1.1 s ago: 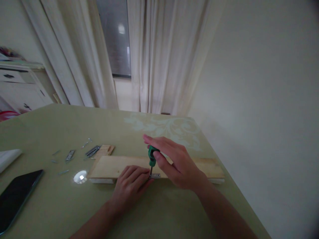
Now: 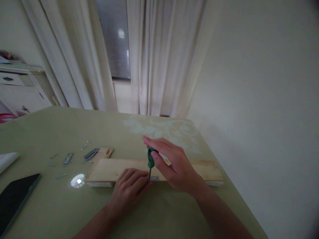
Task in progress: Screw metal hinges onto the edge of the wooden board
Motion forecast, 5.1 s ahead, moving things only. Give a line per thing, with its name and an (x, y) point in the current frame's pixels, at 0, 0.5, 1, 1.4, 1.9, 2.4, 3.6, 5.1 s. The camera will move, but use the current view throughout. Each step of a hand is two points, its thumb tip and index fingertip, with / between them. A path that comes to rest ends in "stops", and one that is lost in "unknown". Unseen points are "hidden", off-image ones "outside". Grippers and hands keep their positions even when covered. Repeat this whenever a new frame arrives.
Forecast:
right hand: (150, 155)/(141, 138) (146, 161)/(144, 142) (150, 160)/(139, 143) (146, 165)/(142, 147) (144, 163)/(146, 146) (146, 161)/(146, 147) (148, 163)/(139, 152) (146, 159)/(144, 152)

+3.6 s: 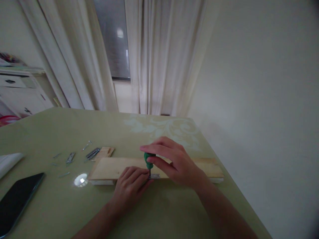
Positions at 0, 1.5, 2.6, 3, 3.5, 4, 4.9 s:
green-handled screwdriver: (149, 161) (152, 159) (150, 160) (155, 155) (167, 143) (168, 140) (184, 141)
left hand: (150, 178)/(150, 178) (150, 178)/(150, 177) (151, 178)/(150, 178) (155, 182)/(150, 178) (94, 139)/(91, 140) (91, 140)/(89, 145) (157, 171)/(160, 174)
right hand: (149, 161)/(139, 150) (146, 157)/(145, 150) (148, 158)/(141, 150) (153, 152)/(151, 140) (174, 139)/(172, 126) (175, 139)/(175, 125) (187, 141)/(186, 127)

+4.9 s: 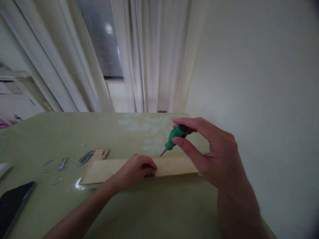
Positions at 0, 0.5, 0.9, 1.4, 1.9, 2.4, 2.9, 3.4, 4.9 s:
green-handled screwdriver: (173, 139) (171, 139) (168, 148) (154, 151) (156, 151) (156, 152) (157, 154) (156, 155) (146, 156)
left hand: (153, 170)/(156, 172) (152, 170)/(156, 173) (155, 176)/(156, 176) (152, 176)/(154, 174) stops
right hand: (177, 138)/(174, 123) (174, 140)/(171, 125) (167, 146)/(165, 133) (152, 150)/(147, 138) (157, 149)/(150, 135) (156, 149)/(148, 136) (157, 152)/(149, 136) (156, 155)/(149, 136) (150, 151)/(137, 138)

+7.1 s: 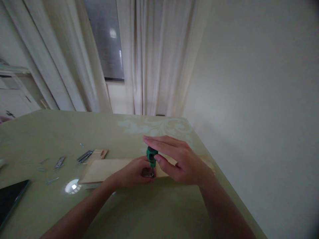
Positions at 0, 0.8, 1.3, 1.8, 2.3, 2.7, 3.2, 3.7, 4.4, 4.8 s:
green-handled screwdriver: (152, 158) (157, 154) (155, 155) (158, 152) (158, 154) (158, 154) (159, 153) (159, 153) (156, 154) (155, 157)
right hand: (157, 155)/(140, 140) (149, 157)/(147, 143) (157, 157)/(149, 145) (151, 152)/(154, 146) (148, 154)/(146, 144) (150, 160)/(149, 143) (154, 156)/(153, 144) (150, 153)/(156, 146) (155, 157)/(143, 134) (149, 161)/(144, 144)

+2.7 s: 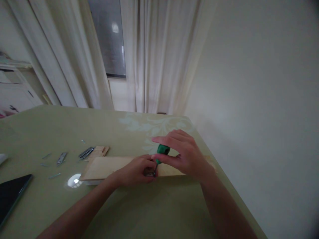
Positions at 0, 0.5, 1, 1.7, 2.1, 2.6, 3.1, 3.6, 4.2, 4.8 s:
right hand: (153, 160)/(152, 143) (156, 156)/(156, 144) (153, 153)/(159, 146) (158, 157)/(146, 134) (152, 161)/(147, 144) (154, 163)/(146, 145) (158, 159)/(148, 141) (160, 156)/(148, 140) (154, 158)/(149, 147) (153, 150)/(161, 147)

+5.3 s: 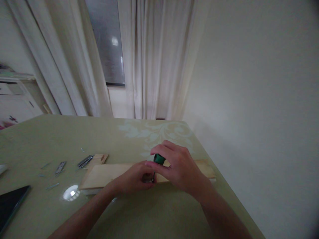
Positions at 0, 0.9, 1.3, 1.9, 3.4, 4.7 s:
green-handled screwdriver: (159, 161) (155, 166) (155, 158) (158, 162) stops
right hand: (148, 162)/(149, 156) (151, 179)/(141, 158) (147, 159)/(148, 150) (147, 162)/(151, 157) (151, 166)/(142, 147) (150, 161)/(144, 146)

